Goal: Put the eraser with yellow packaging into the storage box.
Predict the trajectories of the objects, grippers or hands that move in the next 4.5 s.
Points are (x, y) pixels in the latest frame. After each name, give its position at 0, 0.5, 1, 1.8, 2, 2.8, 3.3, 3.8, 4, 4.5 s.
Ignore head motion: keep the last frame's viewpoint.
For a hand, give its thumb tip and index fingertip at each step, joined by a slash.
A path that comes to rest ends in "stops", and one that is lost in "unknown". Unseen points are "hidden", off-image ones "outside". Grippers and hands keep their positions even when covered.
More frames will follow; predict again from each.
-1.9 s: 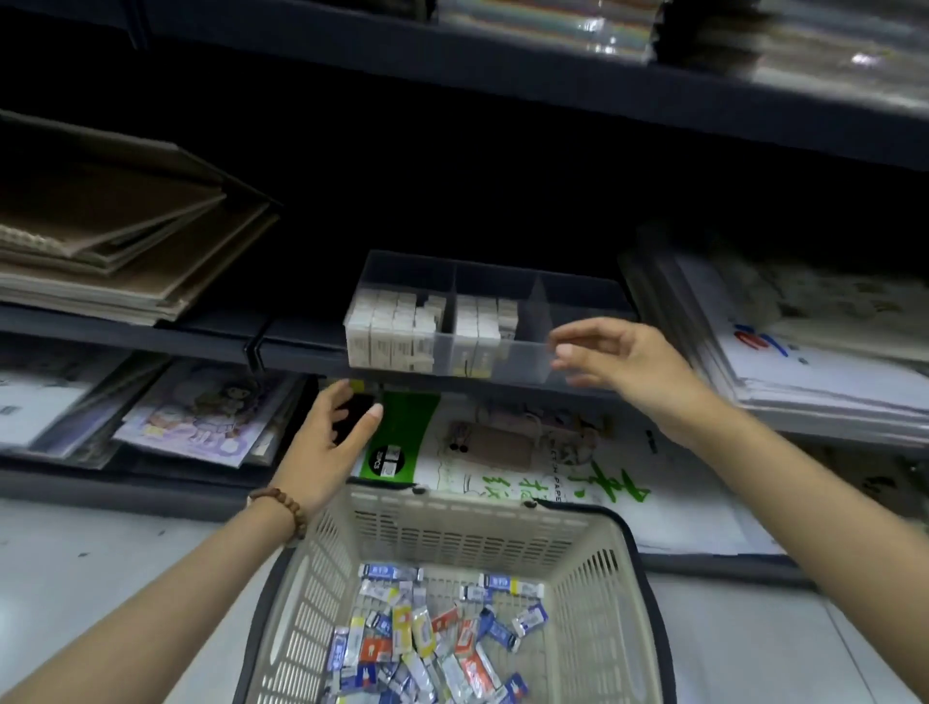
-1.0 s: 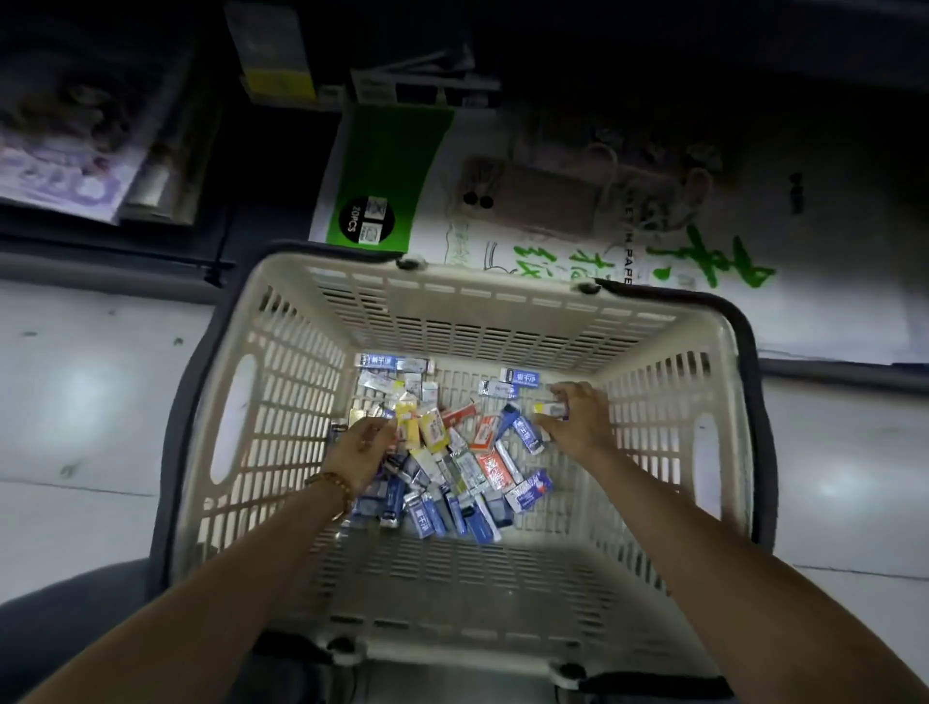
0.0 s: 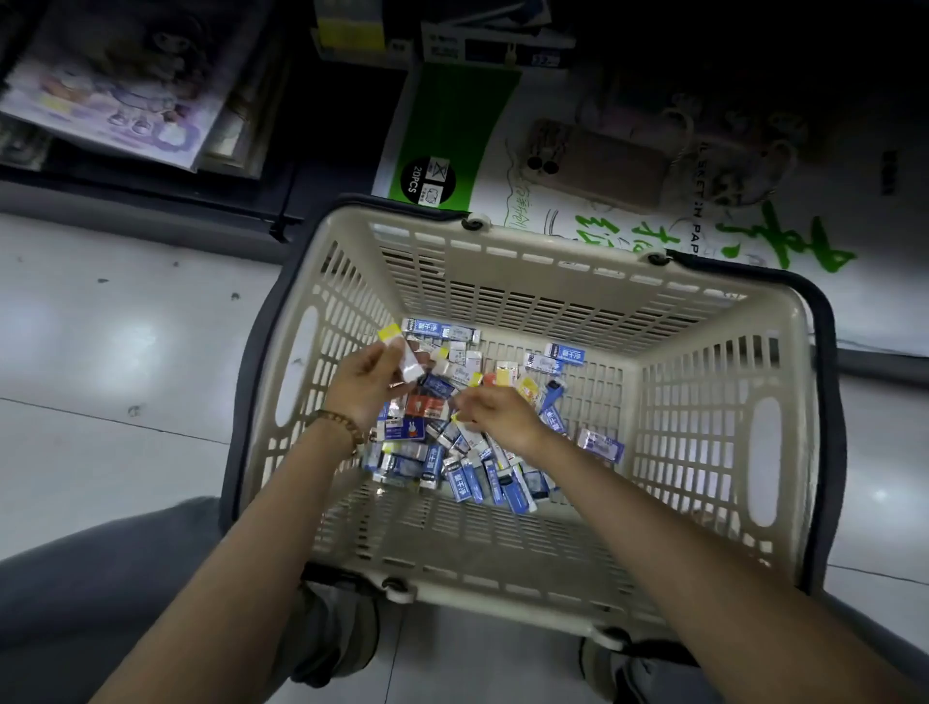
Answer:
white eraser with yellow end: (399, 353) (349, 379) (361, 384) (355, 367) (346, 360) (165, 248) hidden hidden hidden hidden
white eraser with yellow end: hidden (469, 419) (467, 353) (400, 370) (394, 366) (416, 263) (571, 27) (537, 33) (476, 47) outside
white eraser with yellow end: hidden hidden hidden (466, 363) (468, 363) (493, 303) (603, 37) (579, 45) (509, 60) outside
left hand: (400, 342)/(417, 355) (361, 358)/(385, 371) (360, 343)/(401, 368) (400, 377)/(399, 377) (396, 370)/(397, 366) (423, 288)/(437, 251) (291, 91)/(277, 70) (323, 16)/(374, 78) outside/(458, 102) (624, 55)/outside
right hand: (458, 403)/(453, 404) (464, 425)/(487, 401) (456, 352)/(465, 337) (456, 370)/(465, 349) (457, 368)/(465, 355) (413, 231)/(414, 192) outside unknown

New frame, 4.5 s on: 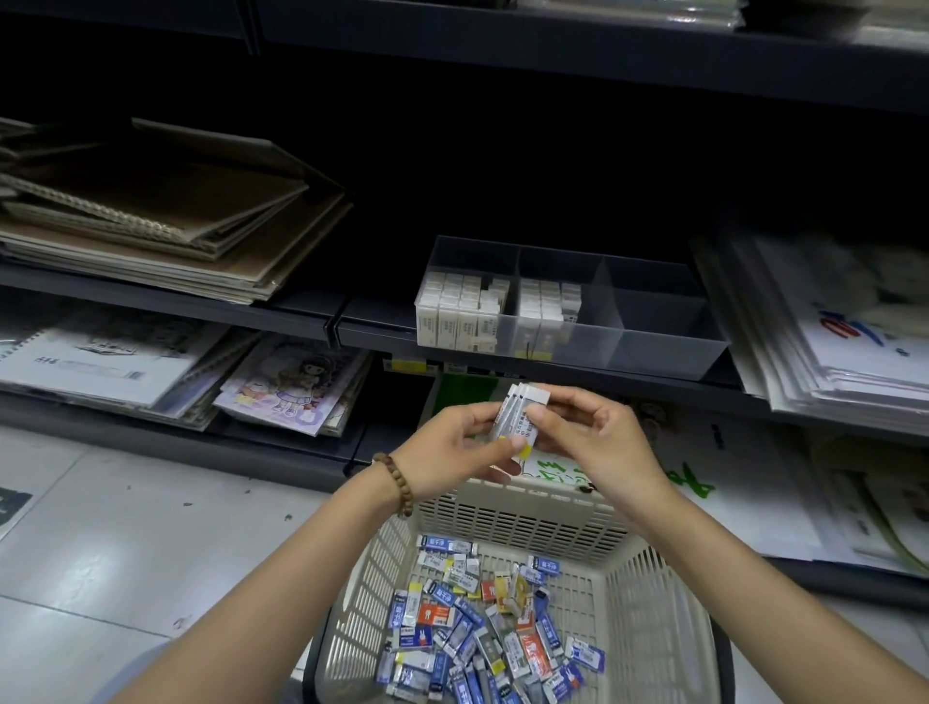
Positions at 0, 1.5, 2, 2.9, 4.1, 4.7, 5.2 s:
white eraser with yellow end: (509, 417) (570, 323) (568, 330) hidden hidden hidden hidden
white eraser with yellow end: (517, 420) (570, 326) (568, 332) hidden hidden hidden hidden
white eraser with yellow end: (527, 422) (571, 328) (568, 338) hidden hidden hidden hidden
white eraser with yellow end: hidden hidden hidden hidden (337, 549) (342, 532) (377, 554)
white eraser with yellow end: hidden hidden hidden hidden hidden (408, 654) (415, 527)
left hand: (526, 442)/(539, 411) (529, 330)/(522, 298) (527, 335)/(521, 298) (369, 548)/(350, 522) (342, 544)/(355, 533) (349, 527)/(353, 514) (385, 529)/(398, 543)
right hand: (529, 413)/(523, 389) (569, 305)/(575, 309) (562, 309)/(579, 295) (437, 596)/(441, 578) (403, 568)/(394, 580) (406, 670)/(415, 655) (424, 515)/(413, 510)

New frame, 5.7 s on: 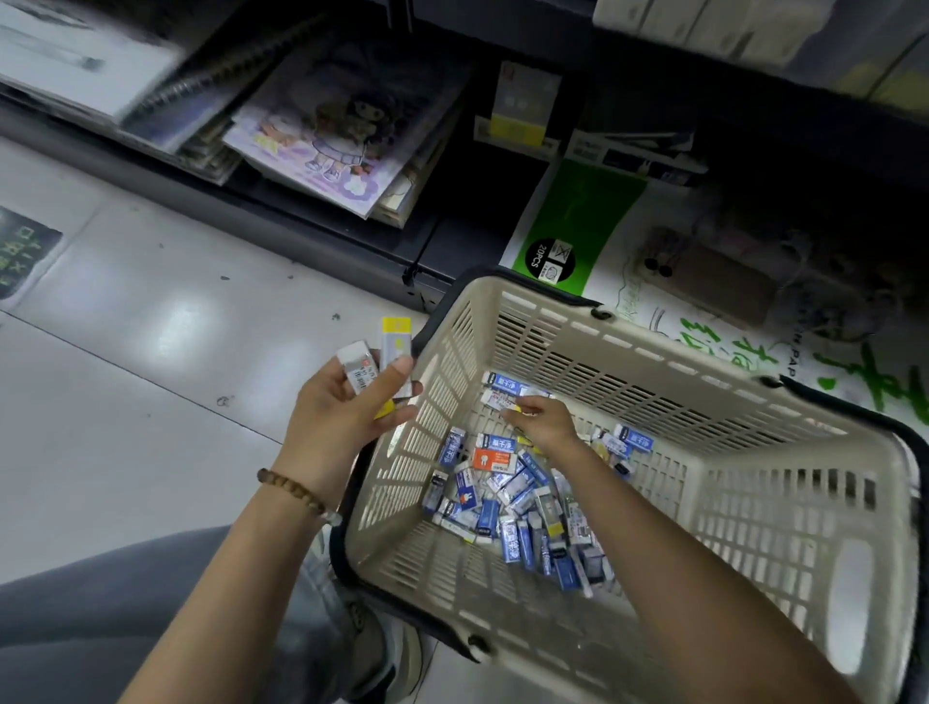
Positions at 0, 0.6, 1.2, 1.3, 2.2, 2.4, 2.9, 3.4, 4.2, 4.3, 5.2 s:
white eraser with yellow end: (364, 377) (394, 380) (561, 236) (599, 232) (705, 294) (680, 264) (758, 313) (796, 264) outside outside outside
white eraser with yellow end: (396, 356) (418, 349) (625, 216) (668, 206) (802, 273) (900, 250) (781, 323) (806, 276) outside outside outside
white eraser with yellow end: (507, 404) (513, 401) (810, 353) (876, 355) (823, 294) (899, 272) (789, 337) (814, 291) outside (924, 72) outside
left hand: (408, 360)/(405, 353) (437, 352)/(443, 339) (765, 174)/(733, 170) (902, 129)/(863, 99) outside outside outside outside outside outside outside
right hand: (501, 412)/(514, 404) (509, 401)/(522, 394) outside outside outside unknown

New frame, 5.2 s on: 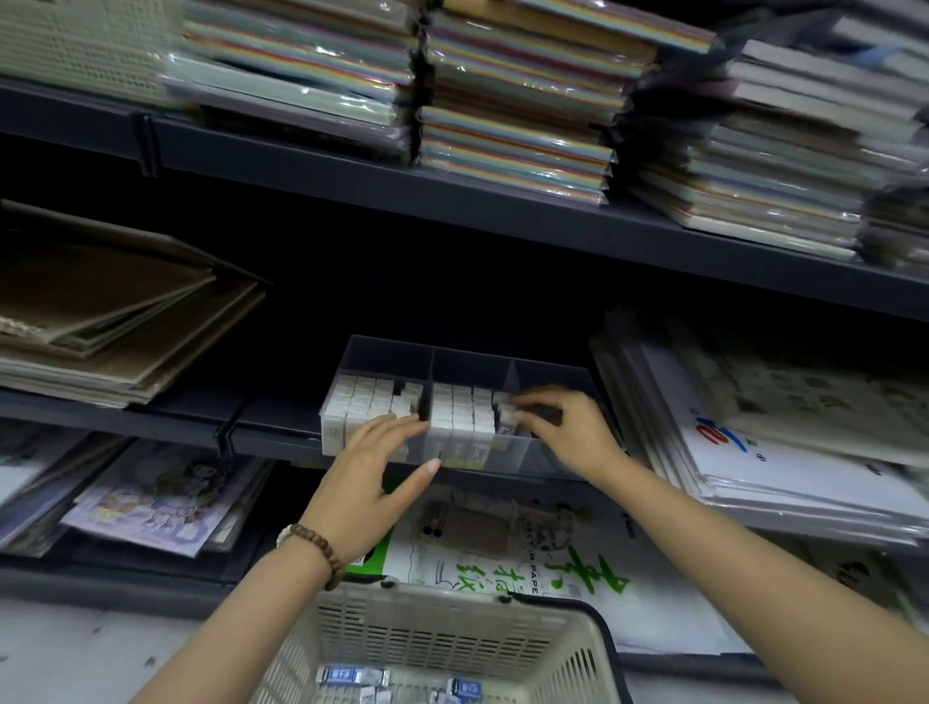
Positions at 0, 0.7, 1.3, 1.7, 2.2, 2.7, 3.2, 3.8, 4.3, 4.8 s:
white eraser with yellow end: hidden outside outside outside outside outside outside outside (385, 669) (464, 572)
white eraser with yellow end: hidden outside outside outside outside outside outside outside (407, 661) (494, 586)
white eraser with yellow end: hidden outside outside outside outside outside outside outside (443, 679) (508, 580)
left hand: (438, 464)/(437, 415) outside outside outside outside outside/(373, 702) outside outside (404, 663)/(392, 658) (502, 595)/(506, 573)
right hand: (514, 414)/(509, 401) outside outside outside outside outside outside outside (445, 668)/(441, 649) (516, 574)/(514, 563)

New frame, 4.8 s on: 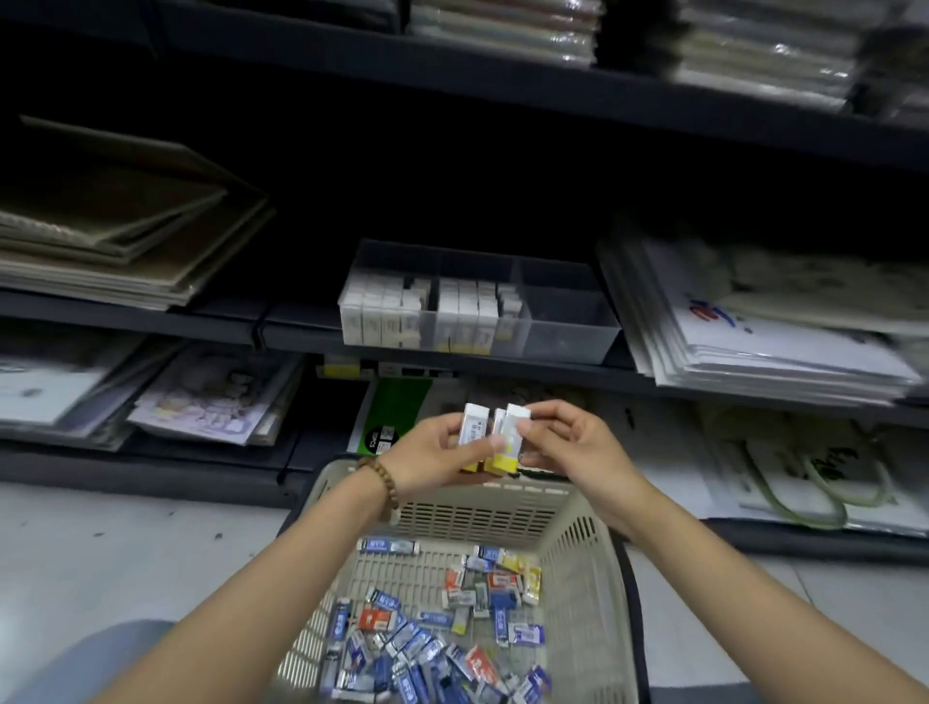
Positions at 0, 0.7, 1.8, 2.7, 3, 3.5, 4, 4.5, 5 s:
white eraser with yellow end: (472, 435) (495, 416) (520, 293) (508, 325) (508, 325) hidden hidden hidden hidden
white eraser with yellow end: (496, 440) (518, 418) (523, 294) (509, 331) (509, 331) hidden hidden hidden hidden
white eraser with yellow end: (509, 438) (528, 420) (528, 295) (510, 338) (510, 338) hidden hidden hidden hidden
white eraser with yellow end: (462, 620) (462, 620) (462, 620) (462, 620) (462, 620) (462, 620) (460, 620) (440, 608) (411, 619)
left hand: (502, 442)/(507, 430) (517, 406)/(514, 409) (469, 319)/(456, 286) (465, 352)/(456, 305) (436, 490)/(432, 448) (424, 597)/(418, 619) (420, 602)/(418, 610) (439, 602)/(437, 607) (417, 613)/(398, 610)
right hand: (514, 426)/(513, 419) (536, 398)/(521, 395) (531, 276)/(528, 272) (507, 340)/(506, 298) (504, 476)/(496, 455) (472, 627)/(478, 631) (453, 636)/(459, 597) (469, 597)/(468, 603) (477, 679)/(491, 681)

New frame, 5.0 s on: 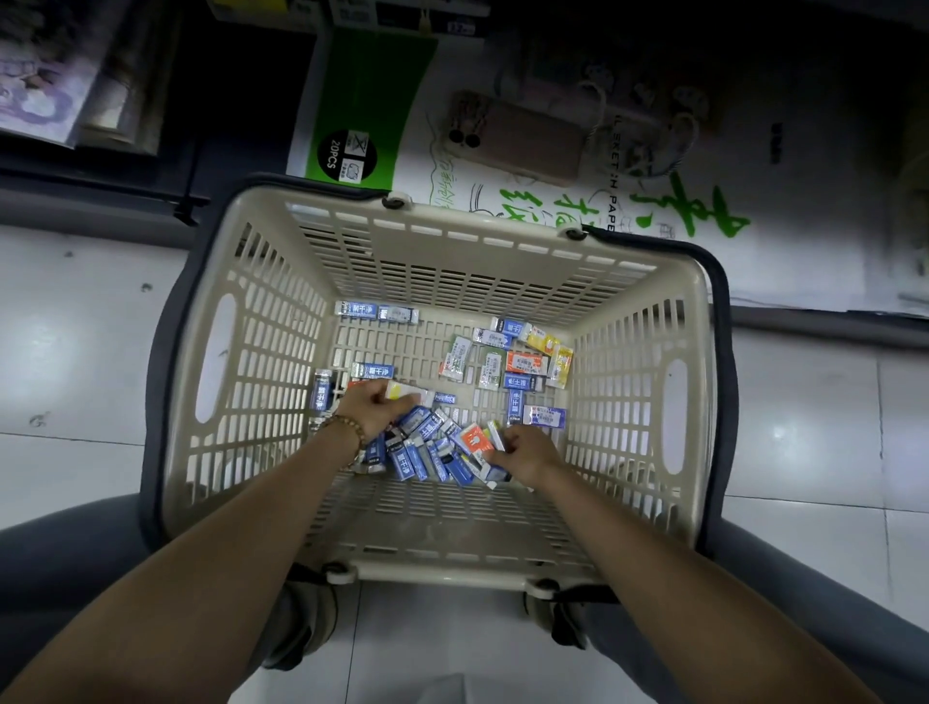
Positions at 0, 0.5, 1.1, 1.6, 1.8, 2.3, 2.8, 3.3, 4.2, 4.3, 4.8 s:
white eraser with yellow end: (409, 393) (413, 380) (505, 167) outside outside outside (570, 20) outside outside outside outside
white eraser with yellow end: (495, 437) (491, 416) (612, 229) (600, 15) outside outside outside (680, 18) outside outside outside
white eraser with yellow end: hidden hidden (593, 265) (811, 20) outside outside (802, 26) (706, 34) outside outside outside
left hand: (416, 391)/(394, 381) (423, 374)/(419, 376) (544, 189)/(555, 198) outside outside outside (572, 22)/(574, 83) (654, 129)/(618, 33) unknown
right hand: (485, 453)/(500, 456) (478, 423)/(476, 429) (577, 256)/(591, 243) (831, 3)/outside outside outside unknown

